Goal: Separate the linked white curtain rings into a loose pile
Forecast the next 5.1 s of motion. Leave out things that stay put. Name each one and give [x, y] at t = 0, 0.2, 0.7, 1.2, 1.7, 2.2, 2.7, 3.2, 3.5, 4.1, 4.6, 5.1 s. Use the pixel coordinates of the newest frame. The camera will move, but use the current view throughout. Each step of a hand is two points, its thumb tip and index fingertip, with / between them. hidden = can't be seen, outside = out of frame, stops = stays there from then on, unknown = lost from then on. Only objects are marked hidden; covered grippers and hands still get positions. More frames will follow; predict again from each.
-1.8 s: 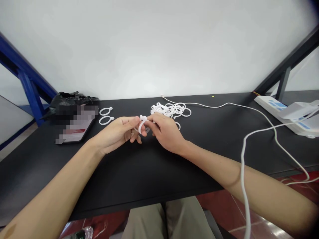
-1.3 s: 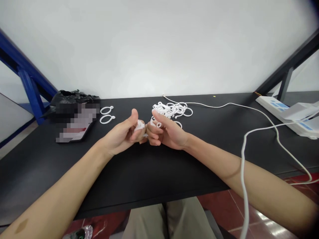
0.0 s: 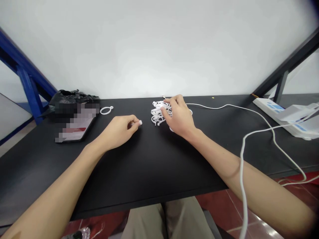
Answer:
white curtain ring: [138, 123] [145, 126] [144, 133] hidden hidden hidden hidden hidden hidden hidden hidden hidden
white curtain ring: [106, 110] [106, 110] [106, 110] [111, 110] [132, 118] [133, 119] [134, 120] [133, 119] [142, 117] [148, 115] hidden hidden
left hand: [142, 123]/[139, 129] [146, 127]/[142, 134] [143, 129]/[139, 139] [121, 115]/[117, 112] [132, 120]/[134, 117] [133, 121]/[136, 119] [134, 122]/[137, 119] [134, 121]/[135, 118] [142, 120]/[142, 119] [137, 111]/[147, 114] [155, 127]/[151, 114] [163, 125]/[154, 110]
right hand: [163, 108]/[164, 102] [148, 122]/[148, 121] [146, 119]/[159, 138] [162, 110]/[165, 107] [155, 117]/[158, 106] [155, 119]/[160, 112] [164, 106]/[164, 98] [160, 112]/[162, 110] [148, 121]/[145, 111] [146, 118]/[157, 131] [169, 103]/[172, 104] [163, 114]/[172, 101]

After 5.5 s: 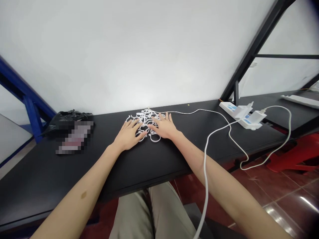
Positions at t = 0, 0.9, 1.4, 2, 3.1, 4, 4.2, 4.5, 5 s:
left hand: [146, 132]/[143, 124] [147, 132]/[142, 119] [137, 125]/[133, 114] [131, 123]/[127, 113] [123, 119]/[119, 116] [118, 115]/[117, 119] [119, 115]/[118, 121] [122, 116]/[119, 117] [138, 135]/[137, 136]
right hand: [148, 125]/[152, 116] [149, 124]/[155, 115] [153, 117]/[157, 108] [158, 117]/[160, 103] [152, 108]/[157, 102] [149, 107]/[152, 107] [149, 106]/[152, 107] [150, 108]/[153, 108] [146, 130]/[150, 130]

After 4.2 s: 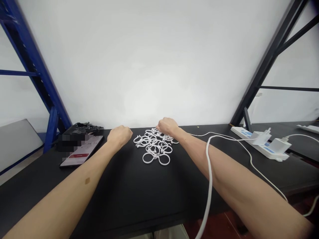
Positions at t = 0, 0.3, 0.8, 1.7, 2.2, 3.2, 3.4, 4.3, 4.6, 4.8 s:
white curtain ring: [148, 158] [148, 158] [150, 156] [151, 147] [150, 147] [115, 137] stops
white curtain ring: hidden hidden hidden hidden hidden [152, 138] [154, 142] [149, 139] [121, 136] [120, 137]
left hand: [129, 131]/[126, 137] [132, 132]/[128, 133] [147, 154]/[145, 156] [150, 148]/[147, 155] [150, 153]/[148, 158] [142, 143]/[147, 146] [145, 150]/[152, 155] [151, 149]/[151, 151] [121, 139]/[121, 141] [133, 141]/[134, 137]
right hand: [159, 125]/[161, 126] [160, 126]/[162, 127] [155, 149]/[158, 150] [154, 142]/[153, 146] [154, 144]/[151, 141] [156, 142]/[154, 135] [156, 138]/[154, 141] [156, 140]/[155, 139] [156, 143]/[154, 144] [156, 144]/[154, 145]

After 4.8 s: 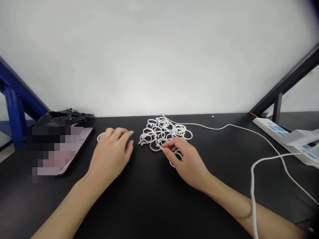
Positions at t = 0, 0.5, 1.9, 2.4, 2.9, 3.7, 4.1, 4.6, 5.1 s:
white curtain ring: [156, 145] [156, 145] [160, 148] [165, 157] [164, 160] hidden hidden [117, 146] [117, 146]
white curtain ring: hidden hidden hidden hidden [150, 149] [150, 149] [153, 149] [163, 159] [162, 156]
left hand: [132, 141]/[134, 134] [145, 146]/[148, 146] [153, 148]/[153, 149] [159, 161]/[165, 165] [166, 169]/[165, 170] [135, 143]/[133, 137] [146, 152]/[144, 153] [151, 157]/[150, 161] [150, 155]/[150, 157]
right hand: [165, 148]/[162, 149] [164, 152]/[160, 150] [165, 153]/[165, 156] [168, 145]/[164, 146] [164, 153]/[169, 157] [164, 153]/[163, 151] [163, 154]/[163, 152] [157, 168]/[158, 152] [155, 169]/[158, 147]

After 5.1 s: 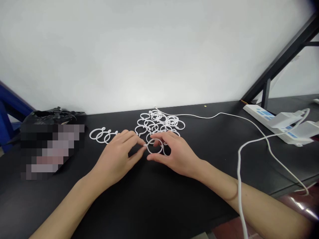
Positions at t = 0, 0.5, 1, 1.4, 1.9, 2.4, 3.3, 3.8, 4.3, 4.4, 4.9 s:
white curtain ring: [155, 146] [115, 133] stops
white curtain ring: hidden hidden [164, 140] [166, 133] [167, 139] [164, 144] [144, 143] [101, 131] [103, 135] [103, 135] hidden
white curtain ring: hidden [152, 140] [152, 140] [151, 144] [148, 151] [147, 154] [146, 154] [143, 152] [143, 148] [146, 150] [120, 131]
left hand: [143, 146]/[143, 147] [109, 132]/[105, 134] [144, 147]/[145, 143] [153, 153]/[151, 152] [152, 157]/[157, 149] [153, 156]/[156, 151] [145, 143]/[150, 140] [106, 127]/[104, 126] [151, 154]/[151, 140] [152, 156]/[151, 140] [126, 132]/[123, 120]
right hand: [147, 158]/[150, 138] [159, 144]/[154, 136] [160, 141]/[160, 141] [166, 128]/[165, 124] [166, 123]/[161, 132] [164, 126]/[157, 138] [152, 139]/[152, 137] [151, 152]/[150, 152] [150, 147]/[149, 144] [148, 147]/[151, 144] [156, 140]/[159, 138]

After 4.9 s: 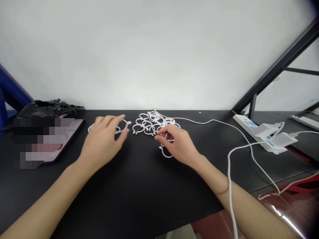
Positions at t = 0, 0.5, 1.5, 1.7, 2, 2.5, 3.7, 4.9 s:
white curtain ring: [122, 126] [119, 124] [113, 120] hidden hidden hidden hidden hidden
white curtain ring: [167, 151] [161, 145] [146, 142] [117, 125] [114, 122] stops
white curtain ring: hidden hidden hidden [169, 136] [167, 137] [167, 136] [135, 135] hidden
left hand: [127, 128]/[124, 116] [146, 146]/[143, 129] [148, 148]/[150, 135] [122, 128]/[119, 114] [119, 129]/[114, 115] [145, 145]/[148, 131] [140, 139]/[139, 127] [150, 154]/[152, 142]
right hand: [155, 137]/[157, 136] [155, 142]/[157, 141] [154, 137]/[153, 134] [170, 123]/[167, 125] [162, 143]/[161, 136] [164, 133]/[160, 130] [155, 139]/[153, 132] [154, 136]/[151, 138]

